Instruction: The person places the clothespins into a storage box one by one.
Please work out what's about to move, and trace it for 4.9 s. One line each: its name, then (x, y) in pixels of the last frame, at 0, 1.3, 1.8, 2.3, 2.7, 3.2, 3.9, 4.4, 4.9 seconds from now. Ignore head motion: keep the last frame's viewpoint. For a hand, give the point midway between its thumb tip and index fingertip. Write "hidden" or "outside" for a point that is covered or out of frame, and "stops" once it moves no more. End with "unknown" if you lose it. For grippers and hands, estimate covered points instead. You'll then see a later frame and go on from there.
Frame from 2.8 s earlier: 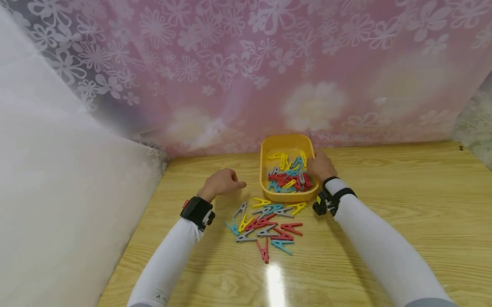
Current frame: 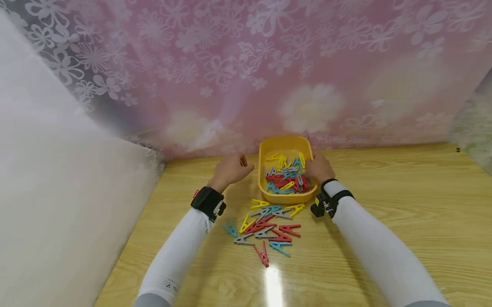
blue clothespin: (231, 230) (231, 223) (247, 164) hidden hidden hidden hidden hidden hidden
yellow clothespin: (246, 225) (246, 225) (246, 225) (246, 225) (246, 225) (246, 225) (243, 227) (240, 225) (245, 198)
left hand: (252, 168) (228, 221) (245, 169) (272, 149) (254, 167) (250, 211) (249, 219) (249, 217) (253, 190)

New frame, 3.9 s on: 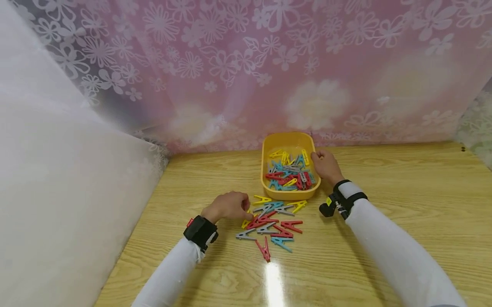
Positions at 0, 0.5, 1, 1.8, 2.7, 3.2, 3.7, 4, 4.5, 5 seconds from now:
yellow clothespin: (247, 223) (244, 221) (248, 193) hidden hidden hidden hidden hidden hidden hidden
yellow clothespin: (263, 200) (263, 200) (263, 200) (263, 200) (263, 200) (259, 201) (271, 161) (289, 171) stops
left hand: (253, 215) (252, 213) (256, 186) (270, 156) (258, 202) (254, 202) (269, 164) (283, 151) (264, 173) (261, 213)

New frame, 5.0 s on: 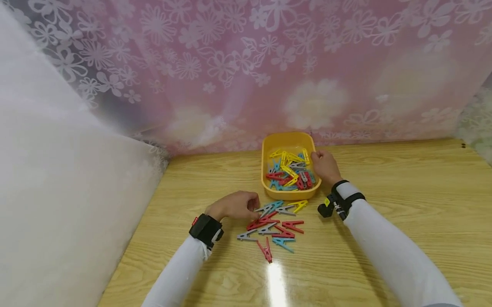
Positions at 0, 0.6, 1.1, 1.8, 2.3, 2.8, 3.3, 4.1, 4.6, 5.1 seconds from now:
grey clothespin: (264, 209) (264, 210) (264, 210) (264, 210) (263, 206) (263, 206) (263, 207) (268, 160) hidden hidden
left hand: (262, 213) (263, 213) (262, 214) (261, 215) (259, 207) (259, 211) (261, 212) (267, 164) (268, 159) (255, 215)

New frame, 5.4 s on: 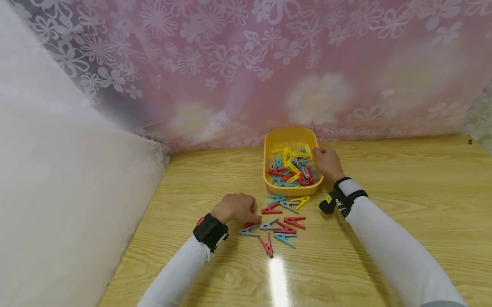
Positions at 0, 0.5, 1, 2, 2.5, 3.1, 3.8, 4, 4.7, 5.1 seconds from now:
red clothespin: (249, 223) (249, 219) (273, 157) hidden hidden hidden hidden hidden hidden hidden
grey clothespin: (249, 231) (249, 231) (249, 231) (249, 231) (249, 231) (253, 218) (283, 152) hidden hidden hidden
left hand: (258, 219) (259, 214) (281, 165) (259, 193) (258, 233) (259, 221) (284, 148) (280, 150) (265, 191) (264, 227)

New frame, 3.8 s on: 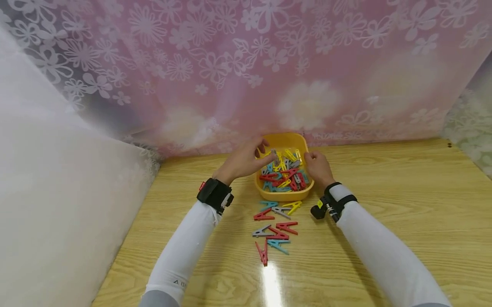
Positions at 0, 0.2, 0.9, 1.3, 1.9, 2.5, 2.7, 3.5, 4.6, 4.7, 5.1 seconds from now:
red clothespin: (263, 253) (263, 253) (263, 253) (263, 253) (258, 256) (256, 255) (255, 255) (246, 253) (266, 161) (272, 154) hidden
left hand: (275, 153) (271, 155) (257, 197) (256, 234) (257, 244) (256, 243) (254, 243) (247, 244) (263, 166) (269, 158) (266, 165)

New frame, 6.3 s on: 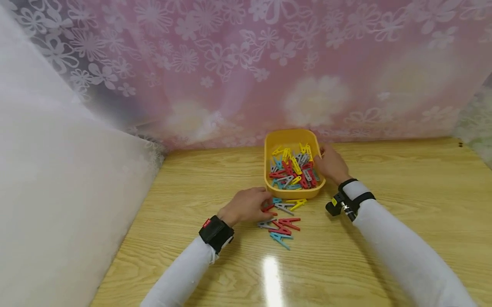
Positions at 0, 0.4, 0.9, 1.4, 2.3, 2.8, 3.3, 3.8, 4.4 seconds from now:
red clothespin: (268, 210) (270, 211) (262, 199) (282, 146) hidden hidden hidden hidden hidden
blue clothespin: (277, 201) (277, 201) (277, 201) (277, 201) (277, 201) (271, 206) (264, 195) (274, 157) (277, 146)
left hand: (275, 211) (275, 213) (271, 203) (289, 150) (268, 199) (266, 205) (258, 195) (270, 161) (275, 150)

